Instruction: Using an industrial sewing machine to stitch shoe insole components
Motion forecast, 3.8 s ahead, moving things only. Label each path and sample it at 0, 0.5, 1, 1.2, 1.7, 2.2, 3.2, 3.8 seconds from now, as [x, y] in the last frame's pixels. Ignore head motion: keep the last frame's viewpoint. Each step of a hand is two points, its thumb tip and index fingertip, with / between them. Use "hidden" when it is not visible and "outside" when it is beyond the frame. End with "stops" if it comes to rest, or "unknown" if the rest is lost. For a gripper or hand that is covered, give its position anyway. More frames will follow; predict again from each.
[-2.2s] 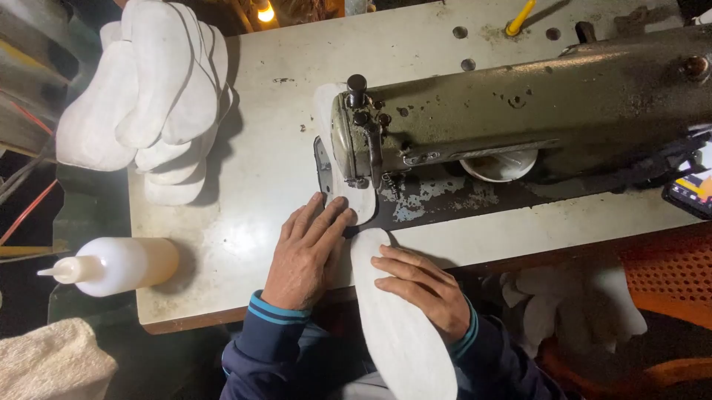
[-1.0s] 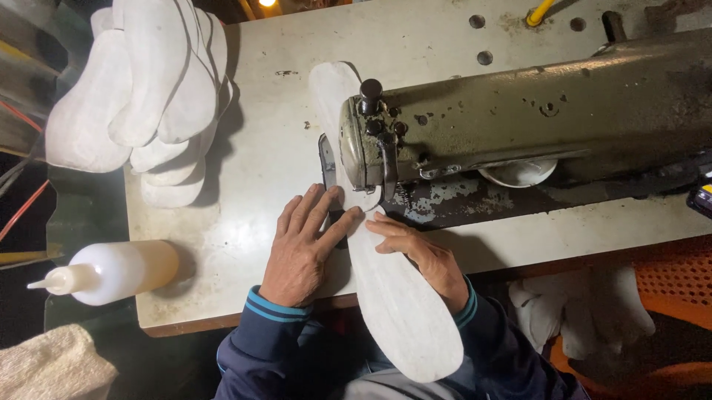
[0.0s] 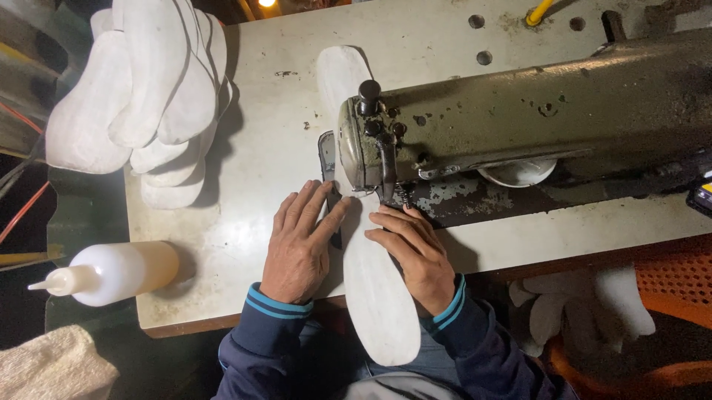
white shoe insole: [339, 113] [332, 109] [331, 100] [332, 91] [316, 88] [143, 68] [159, 85] [159, 85]
white shoe insole: [376, 278] [370, 273] [373, 270] [376, 269] [375, 255] [366, 249] [367, 236] [370, 224]
left hand: [323, 224]/[350, 201] [335, 185]/[345, 163] [320, 163]/[319, 137] [336, 166]/[310, 115] [280, 164]/[285, 110] [157, 103]/[130, 98] [361, 248]/[352, 207] [367, 258]/[356, 206]
right hand: [386, 241]/[366, 233] [386, 242]/[367, 228] [389, 252]/[371, 246] [388, 256]/[372, 254] [393, 263]/[372, 261] [394, 259]/[369, 262] [395, 262]/[372, 246] [694, 229]/[692, 213]

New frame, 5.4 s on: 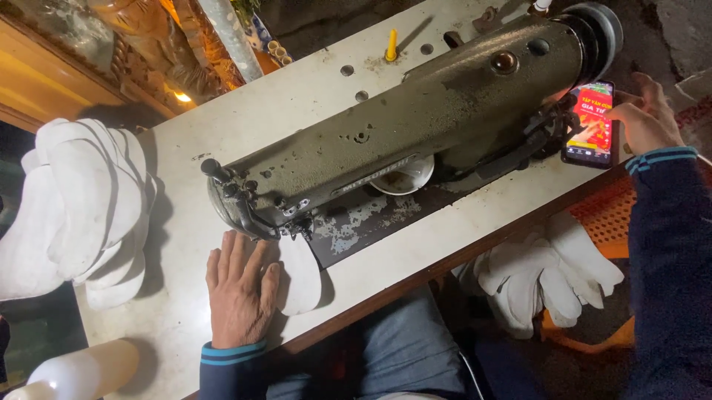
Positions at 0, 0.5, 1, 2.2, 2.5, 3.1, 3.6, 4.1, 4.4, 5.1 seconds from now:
white shoe insole: [291, 247] [289, 247] [293, 246] [286, 235] [285, 236] [281, 235] [283, 213] [277, 211] [274, 209] [266, 209]
left hand: [274, 268]/[265, 242] [276, 260]/[266, 234] [299, 279]/[273, 241] [290, 265]/[270, 245] [285, 261]/[270, 241] [281, 251]/[264, 223] [282, 256]/[272, 258] [285, 257]/[272, 254] [283, 260]/[277, 245] [285, 256]/[281, 251]

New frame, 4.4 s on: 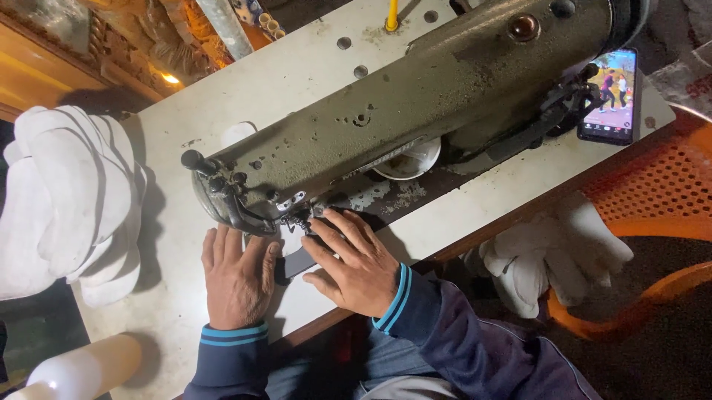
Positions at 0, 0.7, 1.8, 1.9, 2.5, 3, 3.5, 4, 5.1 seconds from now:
white shoe insole: [263, 196] [254, 195] [233, 227] [228, 232] [226, 251] [243, 277] [259, 283] [276, 276] [288, 267]
left hand: [276, 248]/[269, 233] [278, 245]/[273, 238] [278, 256]/[265, 236] [280, 258]/[265, 235] [283, 263]/[262, 241] [287, 272]/[269, 248] [286, 278]/[273, 254] [293, 287]/[284, 262] [276, 332]/[296, 283]
right hand: [304, 276]/[303, 241] [304, 278]/[302, 242] [301, 277]/[302, 232] [301, 276]/[302, 232] [300, 275]/[300, 233] [300, 274]/[301, 233] [303, 269]/[298, 235] [305, 262]/[298, 235] [311, 256]/[307, 233]

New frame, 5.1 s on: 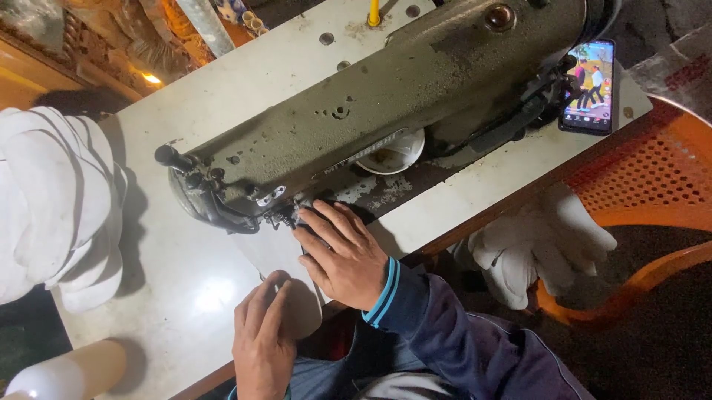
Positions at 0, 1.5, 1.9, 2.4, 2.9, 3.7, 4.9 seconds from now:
white shoe insole: [278, 267] [274, 246] [273, 238] [269, 230] [266, 224] [245, 201] [250, 266]
left hand: [268, 333]/[286, 282] [278, 275]/[266, 247] [272, 267]/[261, 240] [267, 257]/[255, 237] [261, 247]/[252, 239] [258, 240]/[250, 219] [284, 282]/[270, 256]

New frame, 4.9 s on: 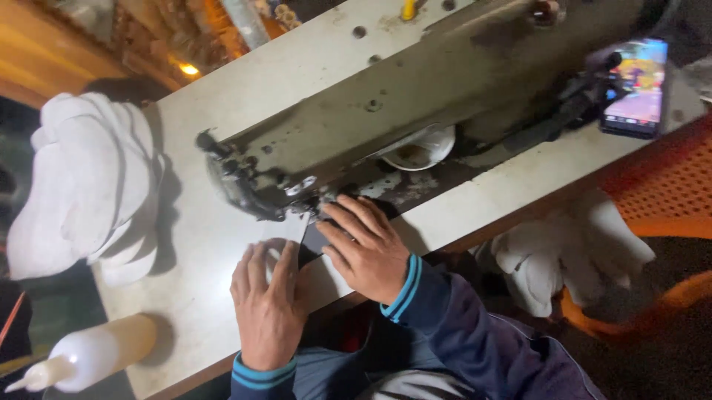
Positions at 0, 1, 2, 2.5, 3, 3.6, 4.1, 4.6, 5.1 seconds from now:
white shoe insole: [273, 253] [308, 249] [302, 236] [299, 227] [291, 215] [282, 199] [269, 181] [252, 212] [270, 265]
left hand: [304, 271]/[292, 245] [329, 299]/[316, 259] [309, 271]/[294, 244] [297, 257]/[281, 228] [278, 243]/[275, 219] [268, 226]/[267, 221] [266, 226]/[265, 208] [274, 240]/[260, 219] [297, 279]/[283, 255]
right hand: [323, 248]/[318, 223] [331, 244]/[322, 230] [331, 244]/[324, 226] [328, 250]/[321, 235] [325, 259]/[322, 239] [320, 263]/[320, 234] [314, 267]/[316, 229] [316, 261]/[316, 227] [322, 253]/[319, 225]

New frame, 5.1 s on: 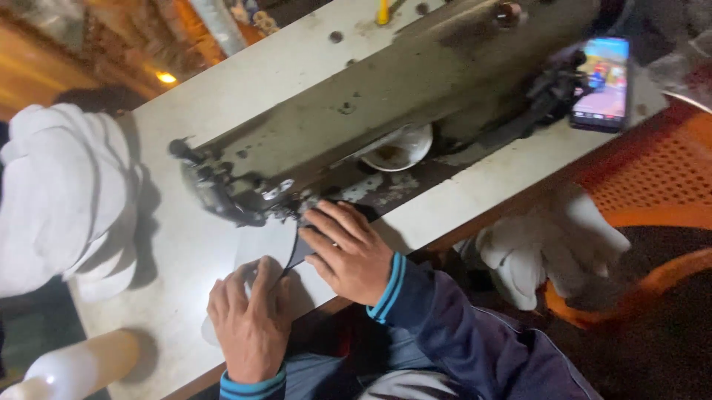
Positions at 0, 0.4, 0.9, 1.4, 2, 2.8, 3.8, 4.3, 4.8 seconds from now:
white shoe insole: [254, 272] [281, 262] [288, 260] [292, 255] [287, 247] [283, 227] [271, 206] [255, 187] [250, 176]
left hand: [282, 285]/[267, 261] [302, 304]/[285, 270] [322, 307]/[301, 276] [323, 307]/[301, 274] [312, 295]/[288, 263] [287, 269]/[279, 247] [257, 244]/[265, 230] [236, 241]/[249, 235] [227, 235]/[241, 215]
right hand: [307, 257]/[302, 230] [313, 249]/[302, 232] [312, 248]/[302, 232] [312, 249]/[302, 231] [310, 249]/[302, 230] [451, 304]/[447, 303] [491, 251]/[507, 224] [492, 233]/[492, 214] [502, 241]/[499, 230]

